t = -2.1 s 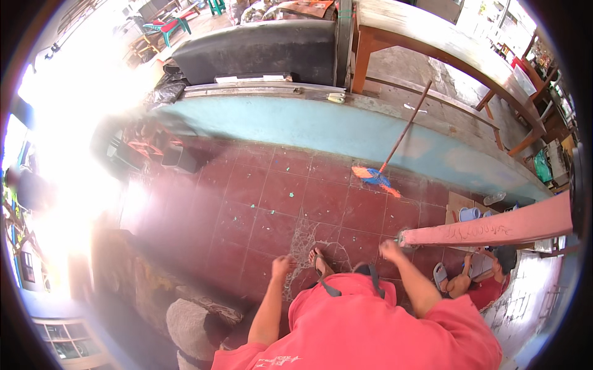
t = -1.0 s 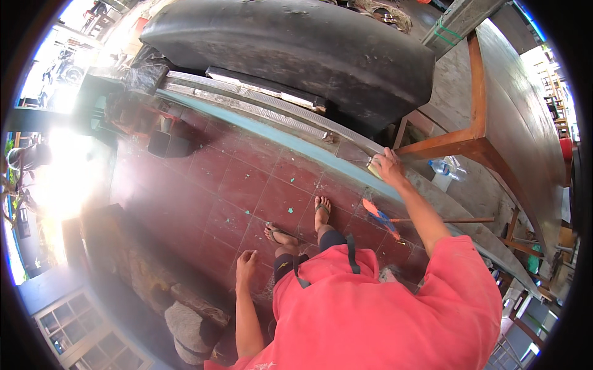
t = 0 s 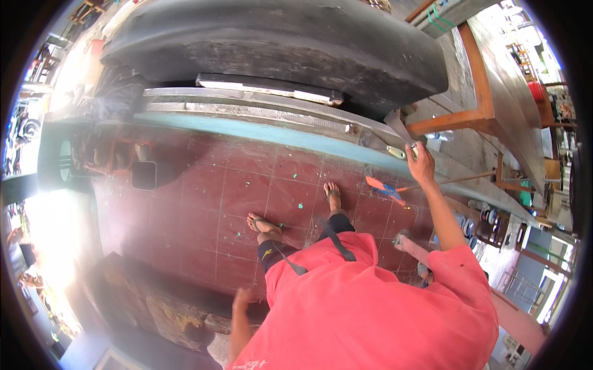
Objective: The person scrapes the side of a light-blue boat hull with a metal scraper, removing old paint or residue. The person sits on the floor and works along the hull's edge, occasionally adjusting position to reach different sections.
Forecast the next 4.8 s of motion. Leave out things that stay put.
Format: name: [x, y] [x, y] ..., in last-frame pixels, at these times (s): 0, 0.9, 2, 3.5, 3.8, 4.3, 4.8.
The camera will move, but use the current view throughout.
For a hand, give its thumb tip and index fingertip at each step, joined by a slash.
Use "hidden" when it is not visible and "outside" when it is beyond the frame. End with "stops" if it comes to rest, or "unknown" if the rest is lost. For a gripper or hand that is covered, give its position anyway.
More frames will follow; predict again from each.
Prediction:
metal paint scraper: [400, 130] [395, 151] [162, 228] [123, 179] [134, 171] [138, 174] [98, 219]
black sandpaper sheet: hidden hidden hidden [123, 171] [115, 181] [103, 199] [91, 219]
left hand: [255, 290]/[254, 287] [390, 143]/[390, 150] [144, 238]/[154, 233] [106, 254]/[103, 257] [106, 249]/[102, 251] [106, 245]/[101, 246] [100, 227]/[111, 228]
right hand: [409, 148]/[416, 143] [396, 170]/[399, 169] [176, 235]/[179, 228] [126, 183]/[127, 179] [140, 172]/[136, 165] [142, 174]/[140, 168] [99, 218]/[97, 217]

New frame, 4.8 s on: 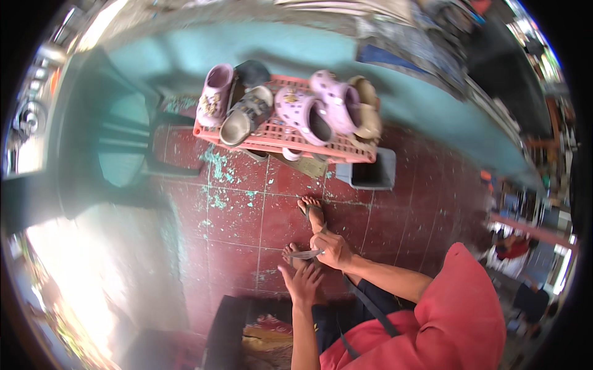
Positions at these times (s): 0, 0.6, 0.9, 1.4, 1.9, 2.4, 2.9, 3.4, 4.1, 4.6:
metal paint scraper: [310, 253] [403, 317] [459, 309] [490, 309] [522, 257] [531, 237] [536, 227] [544, 208] [545, 207] [542, 215]
black sandpaper sheet: [302, 257] [381, 314] [454, 277] [498, 291] [527, 248] [534, 228] [539, 219] [545, 201] [544, 200] [543, 207]
left hand: [285, 267]/[308, 262] [373, 296]/[380, 295] [460, 290]/[456, 277] [504, 295]/[496, 294] [533, 245]/[527, 244] [538, 225]/[533, 224] [541, 219]/[539, 217] [547, 201]/[544, 199] [546, 200]/[543, 199] [545, 202]/[541, 203]
right hand: [316, 249]/[317, 248] [396, 319]/[399, 316] [446, 324]/[451, 319] [488, 315]/[490, 304] [520, 269]/[518, 262] [531, 245]/[528, 239] [537, 234]/[534, 229] [545, 214]/[543, 211] [544, 213]/[545, 209] [542, 214]/[539, 216]

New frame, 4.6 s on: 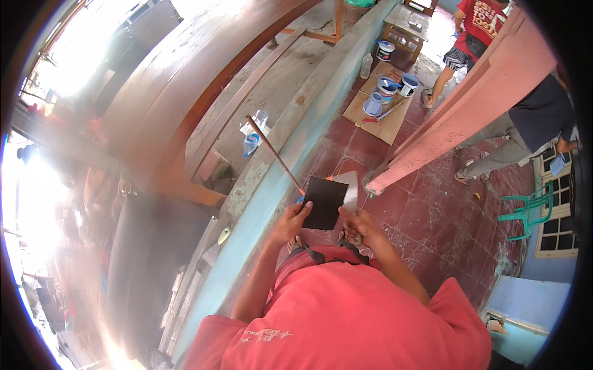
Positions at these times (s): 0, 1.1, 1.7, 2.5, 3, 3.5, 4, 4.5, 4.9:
metal paint scraper: [350, 196] hidden [404, 334] [319, 356] [320, 368] outside outside outside outside
black sandpaper sheet: [323, 203] [357, 339] [392, 338] [306, 357] outside outside outside outside outside
orange and blue broom: [290, 177] [310, 196] [254, 325] [205, 361] [205, 346] [202, 359] outside stops
left hand: [308, 203]/[308, 216] [303, 178]/[305, 174] [223, 344]/[218, 342] [159, 367]/[158, 366] [155, 342]/[153, 341] [155, 352]/[149, 356] outside outside outside
right hand: [341, 211]/[346, 216] [343, 337]/[345, 337] [388, 342]/[395, 343] [303, 362]/[312, 363] outside outside outside outside outside

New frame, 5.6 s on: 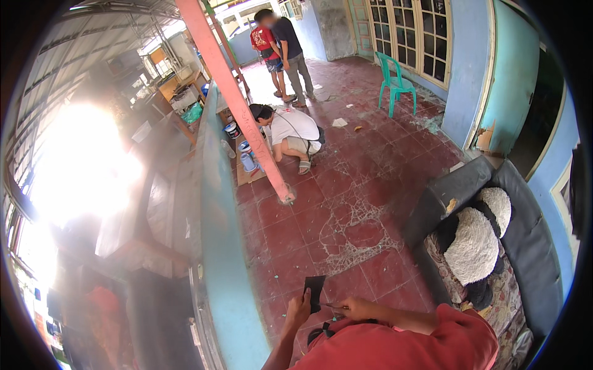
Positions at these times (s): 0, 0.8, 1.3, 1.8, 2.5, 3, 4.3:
metal paint scraper: [330, 306] [274, 243] [252, 221] [249, 206] [255, 205] [246, 209] [231, 199]
black sandpaper sheet: [314, 291] [268, 238] [241, 219] [240, 200] [241, 193] [237, 201] [221, 195]
left hand: [308, 289]/[306, 302] [261, 234]/[265, 248] [235, 214]/[241, 227] [235, 195]/[237, 210] [236, 191]/[238, 205] [233, 196]/[235, 209] [217, 194]/[221, 208]
right hand: [337, 312]/[329, 307] [283, 245]/[277, 240] [259, 224]/[253, 222] [254, 207]/[250, 207] [257, 209]/[250, 205] [253, 211]/[245, 207] [240, 203]/[229, 200]

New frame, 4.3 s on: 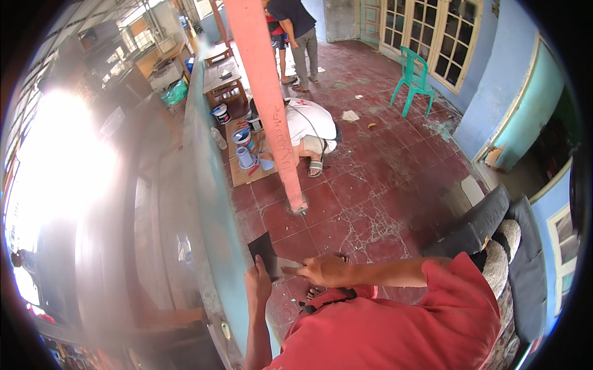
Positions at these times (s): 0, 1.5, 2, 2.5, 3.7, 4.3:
metal paint scraper: [289, 266] [255, 219] [254, 230] [271, 252] [262, 258] [244, 243]
black sandpaper sheet: [264, 254] [229, 213] [236, 231] [258, 258] [254, 260] [270, 254]
left hand: [260, 255]/[265, 271] [232, 217]/[248, 230] [241, 238]/[249, 242] [258, 259]/[269, 262] [254, 265]/[263, 268] [257, 256]/[258, 262]
right hand: [306, 274]/[286, 268] [269, 215]/[258, 217] [261, 226]/[253, 230] [275, 247]/[274, 251] [265, 253]/[263, 257] [250, 241]/[254, 241]

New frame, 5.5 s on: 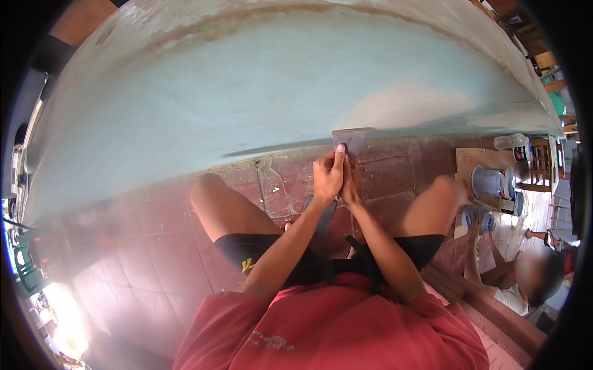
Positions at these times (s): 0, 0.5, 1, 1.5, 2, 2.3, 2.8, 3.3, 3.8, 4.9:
metal paint scraper: [348, 146] [342, 143] [339, 143] [344, 141] [358, 130] [356, 133] [368, 118] [362, 121] [357, 130] [359, 122]
left hand: [341, 147]/[344, 163] [333, 144]/[336, 161] [331, 139]/[334, 158] [339, 140]/[341, 159] [346, 133]/[346, 154] [347, 132]/[346, 153] [358, 120]/[356, 143] [353, 124]/[353, 146] [350, 134]/[349, 155] [348, 121]/[348, 148]
right hand: [344, 156]/[332, 156] [338, 154]/[328, 152] [331, 152]/[320, 152] [338, 151]/[324, 157] [347, 140]/[330, 140] [347, 144]/[331, 145] [356, 132]/[338, 139] [351, 137]/[330, 136] [349, 142]/[333, 147] [349, 137]/[332, 144]

